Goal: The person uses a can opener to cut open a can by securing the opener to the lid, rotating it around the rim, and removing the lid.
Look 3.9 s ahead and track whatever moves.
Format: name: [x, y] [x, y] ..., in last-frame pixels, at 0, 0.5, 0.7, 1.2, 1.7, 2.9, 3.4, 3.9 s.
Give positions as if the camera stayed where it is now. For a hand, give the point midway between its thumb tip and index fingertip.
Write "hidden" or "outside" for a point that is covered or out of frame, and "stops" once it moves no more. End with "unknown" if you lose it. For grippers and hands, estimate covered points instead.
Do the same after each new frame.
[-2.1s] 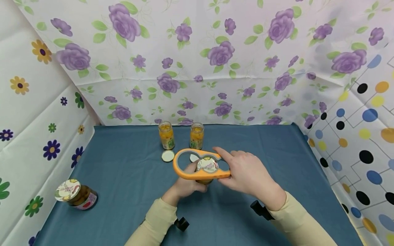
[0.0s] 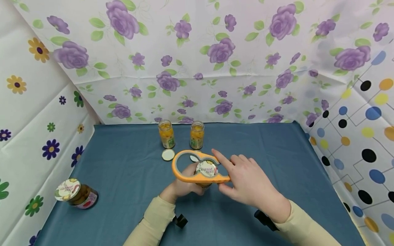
short glass jar of yellow fruit: [204, 182] [204, 181] [203, 182] [201, 184] [204, 182] [203, 182] [202, 177] [201, 174]

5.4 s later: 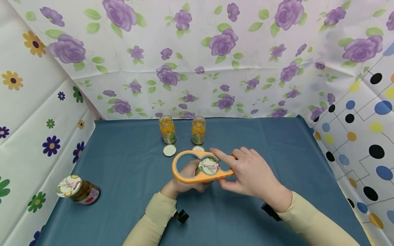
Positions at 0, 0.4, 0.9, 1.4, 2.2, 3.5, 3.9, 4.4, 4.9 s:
right hand: [213, 164] [214, 164] [214, 167] [214, 165] [218, 163] [219, 166] [220, 164] [217, 173] [222, 172]

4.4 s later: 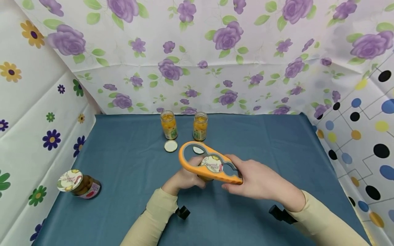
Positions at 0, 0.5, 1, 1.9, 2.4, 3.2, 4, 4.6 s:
right hand: [219, 170] [224, 169] [222, 165] [217, 166] [223, 165] [226, 164] [219, 165] [216, 166]

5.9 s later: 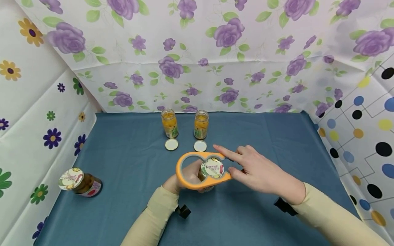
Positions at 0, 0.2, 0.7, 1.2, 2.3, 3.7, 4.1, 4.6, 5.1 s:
orange jar opener: [211, 169] [211, 168] [210, 171] [209, 169] [224, 155] [268, 129] [266, 130] [262, 131] [249, 148]
short glass jar of yellow fruit: [207, 180] [208, 181] [208, 184] [207, 183] [211, 174] [229, 126] stops
white printed jar lid: [212, 168] [212, 167] [213, 169] [211, 168] [227, 156] [266, 135] [263, 136] [259, 137] [242, 150]
left hand: [214, 178] [214, 178] [214, 178] [215, 174] [215, 176] [228, 126] [227, 125] [225, 131] [238, 149]
right hand: [218, 156] [218, 156] [218, 156] [214, 165] [233, 153] [262, 151] [260, 152] [256, 156] [238, 164]

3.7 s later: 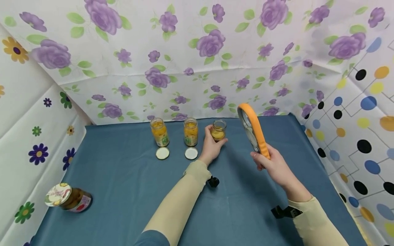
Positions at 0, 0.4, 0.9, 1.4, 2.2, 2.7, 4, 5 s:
orange jar opener: [254, 133] [252, 133] [248, 135] [236, 152] [230, 159] [240, 152] [255, 153] [260, 147]
white printed jar lid: [252, 138] [249, 139] [245, 140] [229, 154] [223, 161] [212, 159] [221, 153] [217, 154]
left hand: [217, 131] [217, 130] [214, 136] [225, 153] [223, 159] [214, 157] [221, 151] [185, 157]
right hand: [250, 154] [248, 155] [244, 159] [226, 169] [223, 175] [236, 171] [248, 163] [247, 162]

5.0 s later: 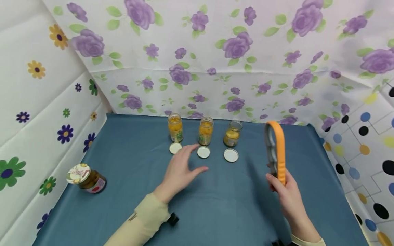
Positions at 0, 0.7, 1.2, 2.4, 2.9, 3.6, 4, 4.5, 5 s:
orange jar opener: [276, 153] [281, 153] [286, 156] [277, 155] [241, 149] [214, 156] [211, 158] stops
jar of brown fruit with printed lid: [88, 179] [88, 179] [87, 180] [99, 172] [177, 162] [211, 167] stops
left hand: [200, 155] [59, 180] [80, 177] [111, 165] [185, 160] [217, 164] [215, 166] [215, 170] [214, 166]
right hand: [262, 167] [258, 162] [261, 162] [258, 162] [236, 158] [222, 159] [218, 162] stops

